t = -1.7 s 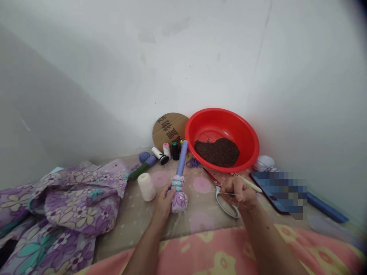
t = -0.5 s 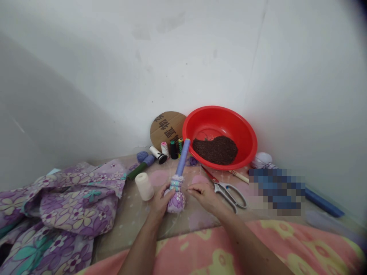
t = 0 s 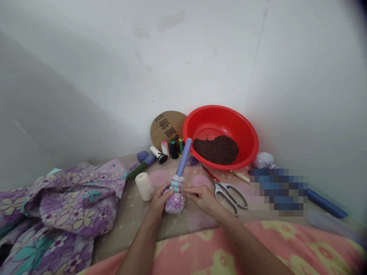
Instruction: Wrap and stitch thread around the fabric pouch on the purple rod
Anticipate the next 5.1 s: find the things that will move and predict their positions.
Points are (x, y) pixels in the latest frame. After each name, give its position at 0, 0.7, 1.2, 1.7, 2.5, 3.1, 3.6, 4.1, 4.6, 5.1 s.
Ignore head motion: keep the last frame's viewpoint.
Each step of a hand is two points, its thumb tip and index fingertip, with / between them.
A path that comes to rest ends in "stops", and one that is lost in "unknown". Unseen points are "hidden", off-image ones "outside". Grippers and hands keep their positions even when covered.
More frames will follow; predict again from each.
needle with white thread: (182, 190) (182, 191) (182, 190) (183, 190) (184, 190) (182, 188) (180, 187) (188, 175) (235, 156) (193, 185)
right hand: (187, 196)/(181, 191) (186, 196)/(179, 192) (184, 194)/(179, 192) (183, 193)/(182, 195) (184, 193)/(184, 191) (186, 189)/(182, 187) (181, 187)/(179, 189) (190, 174)/(188, 177) (235, 158)/(234, 154) (193, 186)/(191, 187)

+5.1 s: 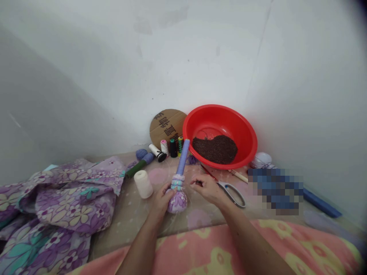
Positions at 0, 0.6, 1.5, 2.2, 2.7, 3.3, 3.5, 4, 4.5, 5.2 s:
needle with white thread: (192, 183) (187, 186) (219, 163) (188, 186) (185, 187) (196, 182) (197, 188) (204, 207) (191, 188) (184, 199)
right hand: (192, 185)/(190, 186) (186, 187)/(188, 192) (231, 163)/(231, 169) (190, 188)/(186, 187) (185, 189)/(184, 193) (196, 185)/(199, 189) (205, 193)/(205, 196) (218, 214)/(215, 217) (191, 190)/(190, 195) (184, 202)/(185, 205)

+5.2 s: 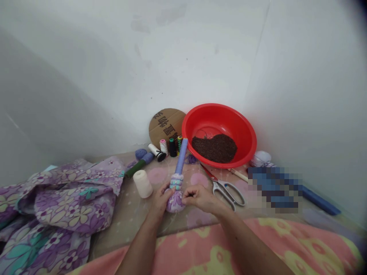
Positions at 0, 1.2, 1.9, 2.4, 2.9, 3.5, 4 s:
needle with white thread: (183, 199) (184, 187) (181, 187) stops
right hand: (183, 201)/(184, 204) (186, 190)/(181, 190) (184, 193)/(179, 188) (185, 192)/(179, 189) (182, 190)/(177, 189) (181, 190)/(179, 191) (181, 188)/(181, 190)

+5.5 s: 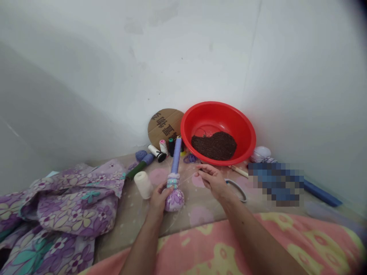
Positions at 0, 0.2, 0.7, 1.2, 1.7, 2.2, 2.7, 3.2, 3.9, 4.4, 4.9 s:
needle with white thread: (197, 170) (198, 170) (186, 177) (176, 185) (177, 182) (176, 178) (221, 155) (198, 167) (228, 154) (233, 154) (232, 154)
left hand: (174, 188)/(172, 181) (174, 187)/(172, 181) (175, 188)/(174, 182) (176, 188)/(176, 181) (177, 189)/(177, 181) (178, 189)/(179, 182) (177, 189)/(177, 182) (177, 189)/(177, 182) (176, 188)/(177, 182) (175, 188)/(176, 181) (187, 190)/(188, 175)
right hand: (199, 172)/(197, 167) (200, 171)/(198, 169) (189, 179)/(185, 178) (177, 185)/(176, 186) (177, 185)/(176, 186) (180, 180)/(176, 184) (227, 155)/(224, 152) (199, 169)/(196, 170) (233, 155)/(230, 151) (237, 156)/(234, 151) unknown

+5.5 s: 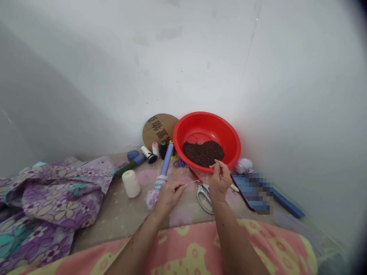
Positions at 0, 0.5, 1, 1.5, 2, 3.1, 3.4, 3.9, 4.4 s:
needle with white thread: (214, 163) (214, 168) (220, 170) (219, 169) (220, 169) (177, 191) (174, 187) (178, 179) (208, 163)
left hand: (187, 186)/(188, 191) (168, 176)/(170, 177) (154, 172)/(157, 173) (144, 171)/(151, 168) (154, 174)/(153, 167) (197, 219)/(201, 219) (172, 201)/(178, 189) (163, 193)/(160, 177) (160, 195)/(158, 177)
right hand: (218, 164)/(215, 160) (220, 164)/(217, 162) (225, 165)/(223, 163) (224, 164)/(224, 163) (225, 162)/(223, 163) (170, 199)/(176, 200) (172, 190)/(173, 193) (179, 180)/(177, 181) (212, 164)/(212, 164)

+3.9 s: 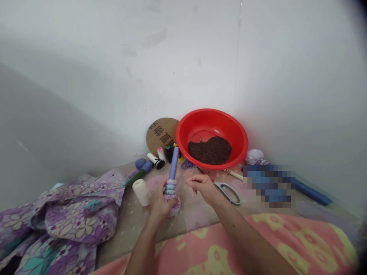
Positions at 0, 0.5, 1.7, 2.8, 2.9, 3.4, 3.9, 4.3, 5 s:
needle with white thread: (187, 181) (216, 161) (177, 205) (176, 209) (176, 209) (176, 213) (174, 214) (174, 216) (182, 200)
left hand: (175, 198)/(170, 182) (172, 200)/(167, 182) (167, 189)/(165, 181) unknown
right hand: (188, 182)/(187, 184) (220, 162)/(219, 161) (179, 210)/(177, 206) (177, 213)/(176, 215) (178, 213)/(177, 215) (178, 216)/(176, 217) (176, 218)/(175, 220) (175, 220)/(175, 221) (182, 200)/(184, 205)

